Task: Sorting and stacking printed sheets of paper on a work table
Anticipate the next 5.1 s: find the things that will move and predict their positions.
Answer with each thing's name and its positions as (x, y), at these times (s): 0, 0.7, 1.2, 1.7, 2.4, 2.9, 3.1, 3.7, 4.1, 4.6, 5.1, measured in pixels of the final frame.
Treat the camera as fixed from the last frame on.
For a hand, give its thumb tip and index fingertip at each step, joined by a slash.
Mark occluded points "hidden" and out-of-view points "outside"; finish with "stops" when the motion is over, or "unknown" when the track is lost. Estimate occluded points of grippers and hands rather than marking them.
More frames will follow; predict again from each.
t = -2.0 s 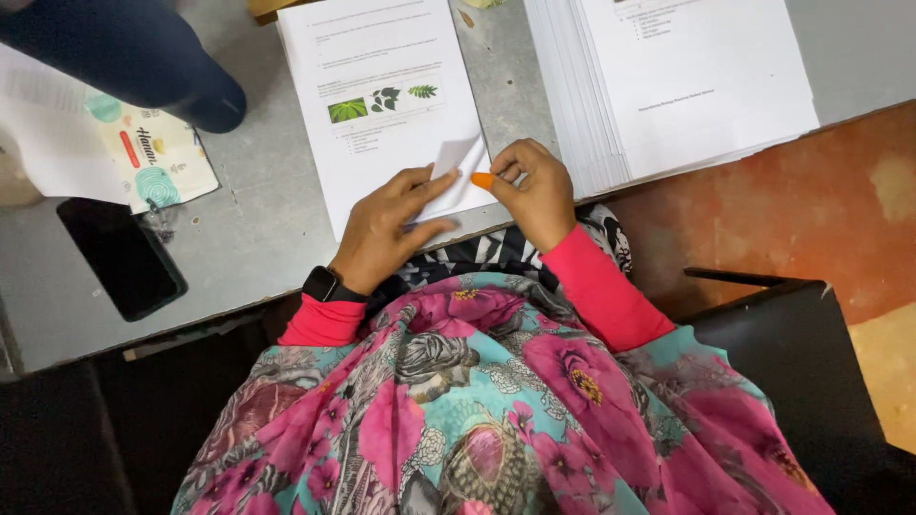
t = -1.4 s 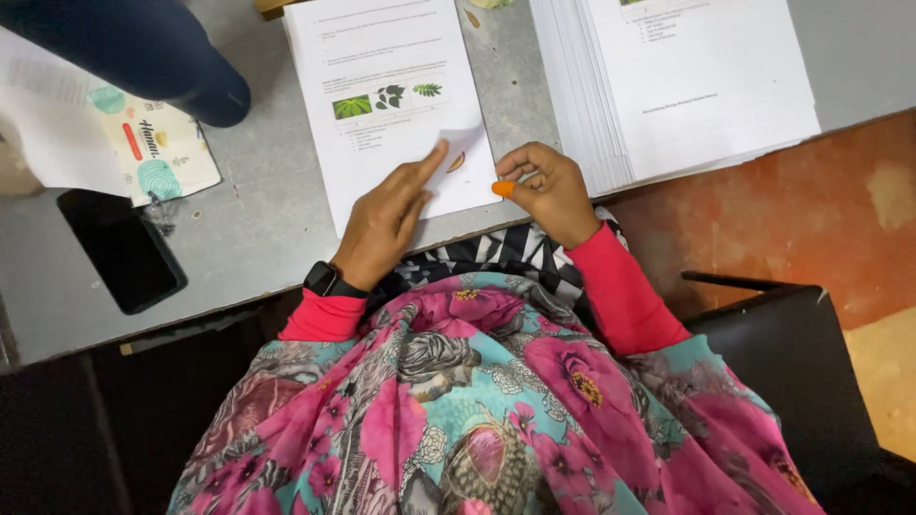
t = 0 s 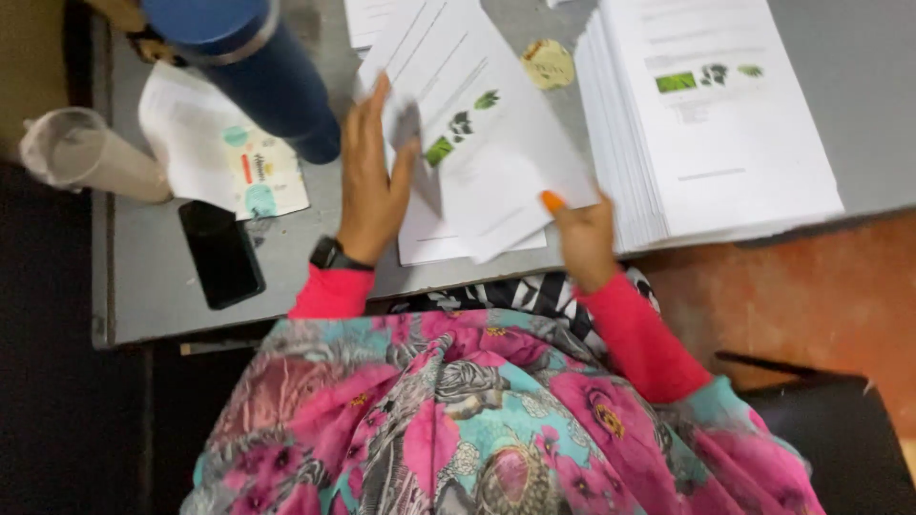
bundle of printed sheets with leaf pictures: (469, 129) (471, 160) (456, 169) (655, 96) (753, 73) (742, 80) (742, 80) (731, 91) (739, 89) (737, 96) (736, 96)
left hand: (411, 137)/(380, 79) (365, 164)/(337, 127) (361, 150)/(340, 121) (553, 44)/outside (673, 192)/(682, 147) (678, 207)/(679, 157) (677, 208)/(678, 160) (681, 213)/(675, 167) (691, 213)/(683, 166) stops
right hand: (542, 196)/(556, 167) (566, 176)/(587, 147) (618, 190)/(649, 142) (801, 167)/(820, 143) (844, 153)/(854, 143) (833, 156)/(843, 147) (831, 158)/(839, 150) (822, 162)/(836, 143) (823, 161)/(842, 143) (822, 177)/(833, 164) (837, 191)/(843, 168)

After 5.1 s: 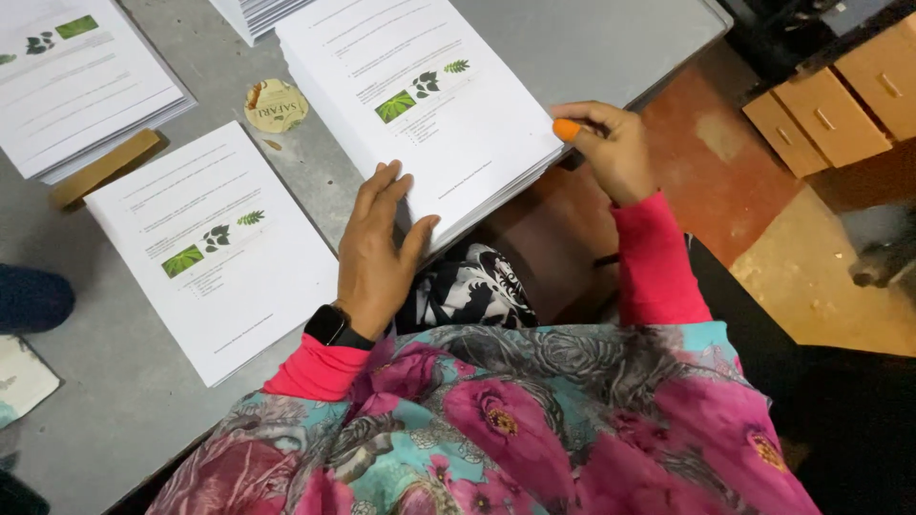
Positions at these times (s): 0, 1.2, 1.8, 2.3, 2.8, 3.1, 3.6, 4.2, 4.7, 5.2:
bundle of printed sheets with leaf pictures: (215, 242) (199, 248) stops
left hand: (435, 217)/(409, 179) (250, 316)/(233, 309) (247, 321)/(250, 282) (273, 325)/(280, 295) (286, 331)/(271, 291) (257, 325)/(271, 291) (258, 324)/(257, 285) (289, 329)/(273, 292) (280, 325)/(276, 294) (242, 318)/(225, 281)
right hand: (554, 130)/(547, 110) (345, 283)/(315, 257) (337, 280)/(319, 258) (336, 279)/(323, 258) (338, 277)/(322, 255) (340, 278)/(322, 255) (341, 275)/(326, 254) (338, 275)/(323, 255) (336, 276)/(322, 258) (279, 331)/(277, 262)

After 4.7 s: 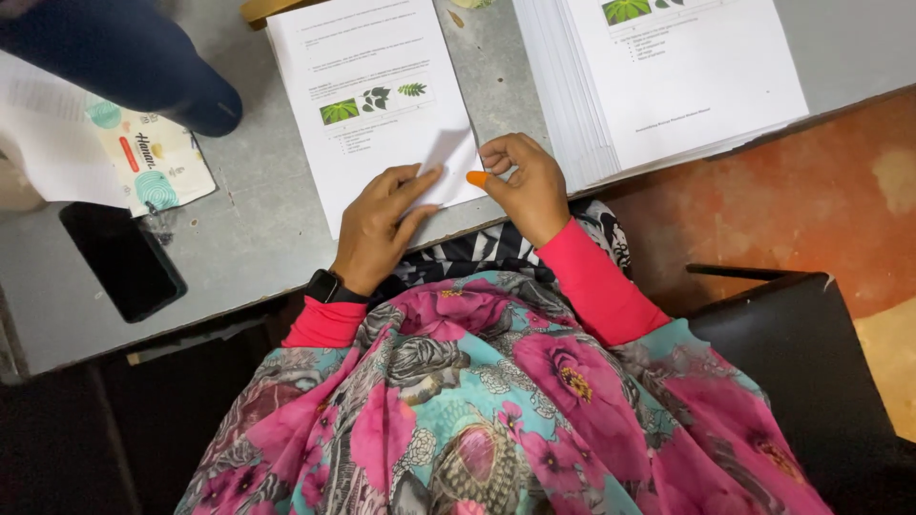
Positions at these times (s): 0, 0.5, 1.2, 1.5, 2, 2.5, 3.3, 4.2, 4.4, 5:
bundle of printed sheets with leaf pictures: (374, 102) (378, 106) (400, 97) (390, 131) (375, 167) (487, 133) outside outside stops
left hand: (432, 206)/(440, 173) (408, 184)/(414, 139) (220, 92)/(199, 65) (284, 168)/(245, 127) (251, 156)/(220, 123) (353, 50)/(318, 5) (561, 9)/outside (577, 17)/outside stops
right hand: (488, 179)/(482, 155) (428, 211)/(442, 143) (535, 115)/(540, 93) (491, 139)/(517, 106) (563, 170)/(582, 100) (660, 163)/(670, 135) (807, 46)/(822, 24) (791, 39)/(801, 20) (793, 39)/(805, 19) (783, 36)/(795, 16)

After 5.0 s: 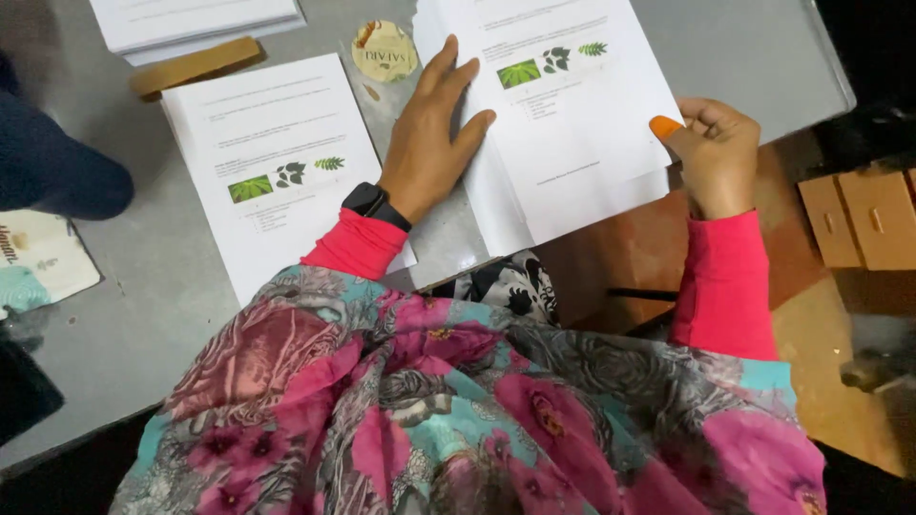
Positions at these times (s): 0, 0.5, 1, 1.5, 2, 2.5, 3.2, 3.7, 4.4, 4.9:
bundle of printed sheets with leaf pictures: (554, 64) (560, 66) (560, 67) (543, 118) stops
left hand: (486, 114)/(472, 60) (503, 143)/(473, 64) (500, 141)/(470, 66) (367, 237)/(368, 223) (358, 281)/(335, 282) (331, 267)/(329, 238) (362, 289)/(360, 247) (356, 281)/(363, 248) (338, 274)/(362, 243) (365, 289)/(362, 239)
right hand: (655, 124)/(662, 110) (660, 120)/(661, 114) (692, 116)/(663, 135) (432, 294)/(416, 265) (402, 255)/(403, 209) (411, 260)/(401, 222) (409, 247)/(398, 221) (415, 253)/(406, 230) (412, 246)/(404, 228) (403, 247)/(405, 228)

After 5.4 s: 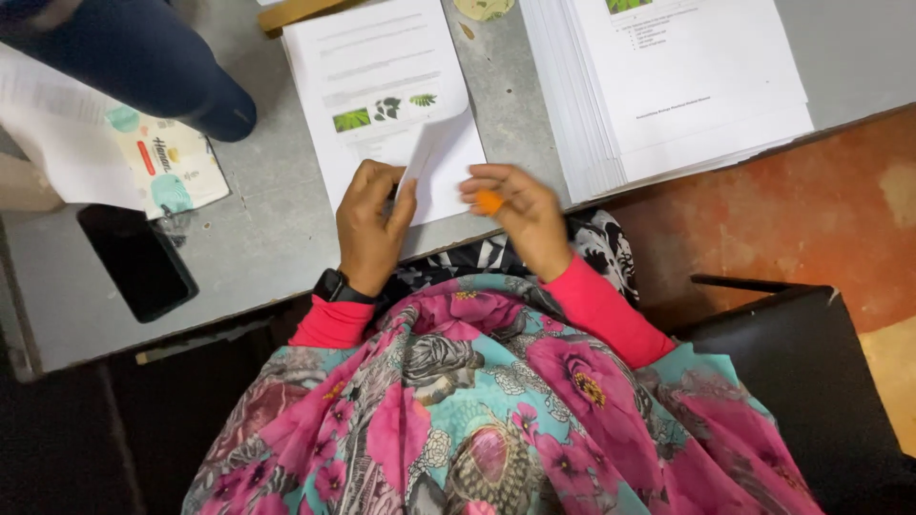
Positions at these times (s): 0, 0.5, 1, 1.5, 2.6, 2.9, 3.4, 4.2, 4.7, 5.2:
bundle of printed sheets with leaf pictures: (386, 110) (412, 100) (415, 109) (399, 131) outside outside outside (683, 7) (682, 15) (687, 14)
left hand: (410, 181)/(412, 177) (337, 118)/(316, 69) (244, 78)/(226, 63) (293, 140)/(262, 112) (619, 135)/(630, 84) (624, 144)/(632, 96) (637, 160)/(632, 104) (637, 169)/(630, 112) (635, 168)/(635, 118) (649, 190)/(635, 119)
right hand: (484, 204)/(471, 166) (504, 167)/(530, 179) (535, 123)/(579, 71) (525, 150)/(550, 123) (815, 72)/(834, 57) (807, 70)/(822, 56) (796, 74)/(814, 56) (794, 81)/(814, 39) (793, 89)/(809, 60) (800, 106)/(809, 82)

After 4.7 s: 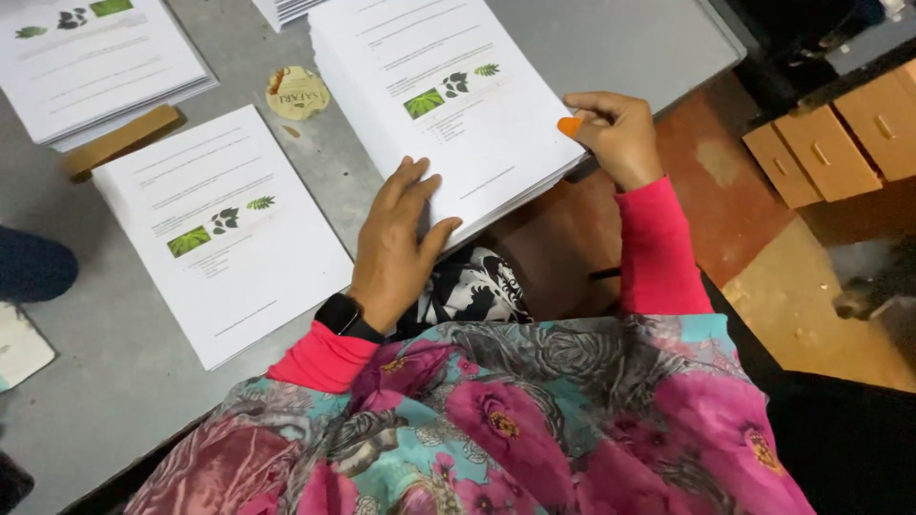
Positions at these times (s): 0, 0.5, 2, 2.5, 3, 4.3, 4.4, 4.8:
left hand: (452, 219)/(437, 179) (471, 234)/(438, 180) (304, 291)/(298, 277) (294, 303)/(273, 305) (306, 317)/(287, 283) (267, 304)/(270, 261) (262, 305)/(279, 267) (263, 303)/(279, 263)
right hand: (562, 124)/(566, 101) (570, 136)/(568, 118) (368, 311)/(345, 290) (341, 267)/(323, 239) (340, 268)/(328, 245) (348, 269)/(335, 253) (344, 268)/(337, 255) (355, 266)/(339, 254)

